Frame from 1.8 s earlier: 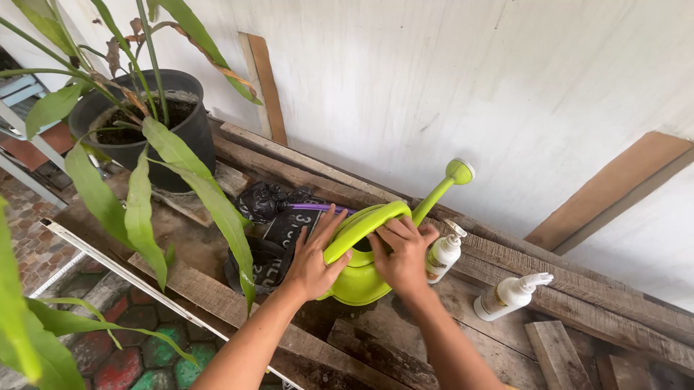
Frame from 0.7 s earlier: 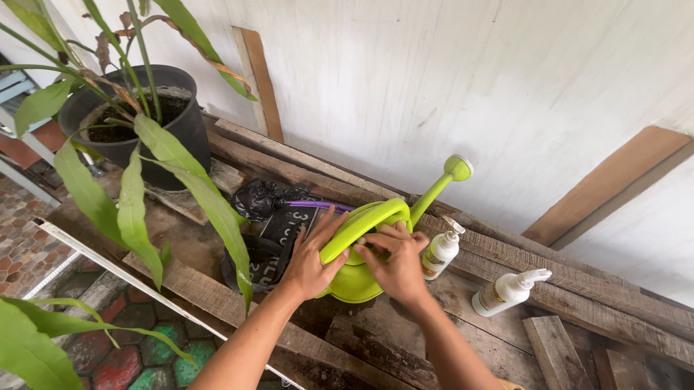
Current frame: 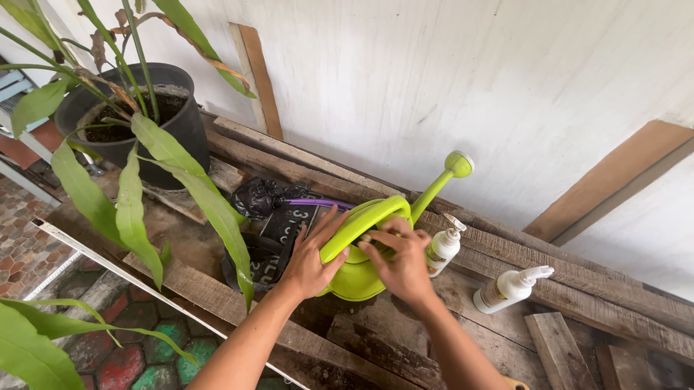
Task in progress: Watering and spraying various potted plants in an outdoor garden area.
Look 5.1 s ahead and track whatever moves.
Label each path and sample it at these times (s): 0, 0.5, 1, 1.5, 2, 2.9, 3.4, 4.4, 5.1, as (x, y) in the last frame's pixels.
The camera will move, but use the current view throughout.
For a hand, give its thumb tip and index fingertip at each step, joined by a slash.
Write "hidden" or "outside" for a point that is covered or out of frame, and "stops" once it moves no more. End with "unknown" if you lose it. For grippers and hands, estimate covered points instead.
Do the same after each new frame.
left hand: (349, 248)/(352, 210) (366, 246)/(351, 195) (357, 240)/(342, 238) (353, 234)/(342, 240) (352, 235)/(340, 245) (359, 237)/(344, 246) stops
right hand: (364, 242)/(366, 242) (365, 247)/(364, 241) (366, 233)/(368, 232) (370, 223)/(370, 222) (370, 223)/(370, 221) (381, 221)/(383, 222) (381, 228)/(377, 227) (386, 224)/(385, 223) (385, 225)/(384, 222)

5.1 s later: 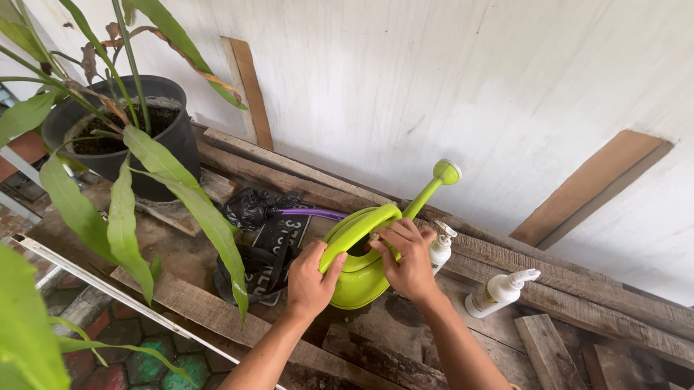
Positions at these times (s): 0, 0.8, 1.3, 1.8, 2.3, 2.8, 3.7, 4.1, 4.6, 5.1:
right hand: (372, 238)/(371, 235) (368, 240)/(366, 240) (365, 239)/(364, 238) (364, 236)/(363, 236) (370, 240)/(372, 242) (372, 240)/(365, 237) (371, 237)/(371, 233) (366, 250)/(366, 247) (365, 247)/(362, 240) (363, 253)/(364, 245)

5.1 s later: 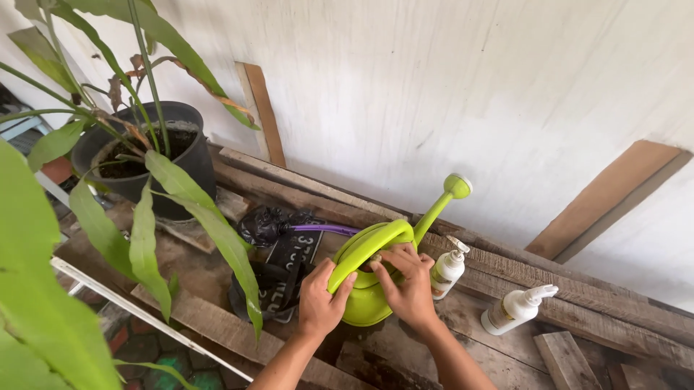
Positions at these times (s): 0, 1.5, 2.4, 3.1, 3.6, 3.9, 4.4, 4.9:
lime green watering can: (368, 273) (383, 289) outside hidden hidden hidden hidden hidden
left hand: (354, 275)/(345, 280) (334, 299)/(338, 312) unknown
right hand: (373, 268)/(374, 260) (378, 273)/(372, 261) outside unknown

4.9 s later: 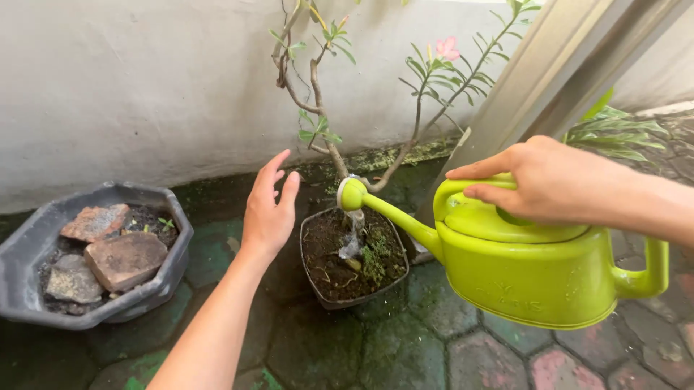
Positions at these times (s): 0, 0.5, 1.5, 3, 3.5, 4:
lime green watering can: (524, 258) (546, 272) (474, 269) (486, 241) (545, 267) (571, 240)
left hand: (296, 179)/(288, 154) (294, 186)/(292, 162) (267, 172)/(243, 162) (272, 187)/(253, 201) (232, 173)/(241, 175) (239, 175)/(247, 173)
right hand: (470, 192)/(453, 182) (498, 196)/(487, 186) (429, 181)/(410, 163) (449, 161)/(442, 144) (471, 185)/(490, 158) (513, 157)/(535, 137)

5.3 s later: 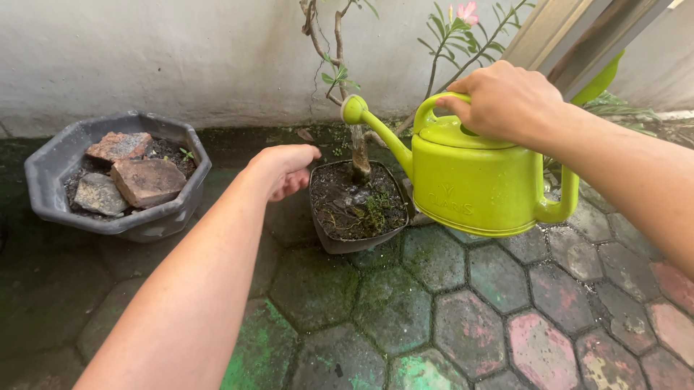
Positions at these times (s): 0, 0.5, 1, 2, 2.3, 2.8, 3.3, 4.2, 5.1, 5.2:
lime green watering can: (474, 177) (489, 207) (557, 209) (495, 180) (529, 205) (534, 173) (478, 142) (465, 134) (545, 157) (539, 155)
left hand: (314, 154)/(304, 181) (292, 116)/(300, 119) (286, 118)/(295, 120) (300, 119)/(308, 122) (297, 121)/(305, 124) (293, 121)/(300, 125) (296, 121)/(301, 126) (298, 136)/(306, 138) stops
right hand: (438, 99)/(453, 96) (439, 136)/(459, 122) (509, 139)/(536, 126) (457, 103)/(487, 91) (482, 131)/(512, 117) (486, 96)/(520, 85) (446, 54)/(480, 63) (436, 43)/(461, 52) (489, 82)/(510, 59) (489, 79)/(506, 55)

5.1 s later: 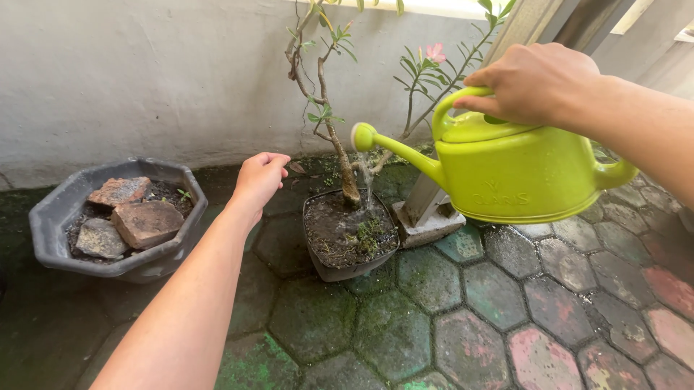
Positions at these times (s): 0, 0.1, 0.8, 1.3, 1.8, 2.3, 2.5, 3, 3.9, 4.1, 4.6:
lime green watering can: (514, 167) (507, 166) (529, 187) (566, 174) (523, 143) (518, 153) (517, 149) (529, 171) (553, 171) (523, 180) (448, 163)
left hand: (283, 162)/(291, 165) (285, 162)/(293, 164) (297, 159)/(303, 163) (296, 157)/(302, 162) (297, 156)/(306, 158) (298, 155)/(305, 159) (299, 154)/(306, 159) (301, 155)/(310, 154) (281, 141)/(282, 163) (286, 131)/(295, 133) (283, 129)/(293, 127)
right hand: (454, 104)/(472, 82) (453, 101)/(468, 79) (488, 119)/(525, 110) (521, 103)/(581, 102) (490, 66)/(552, 89) (482, 76)/(541, 87) (485, 75)/(541, 82) (489, 112)/(548, 96) (499, 127)/(552, 108) (473, 130)/(525, 117) (404, 103)/(457, 89)

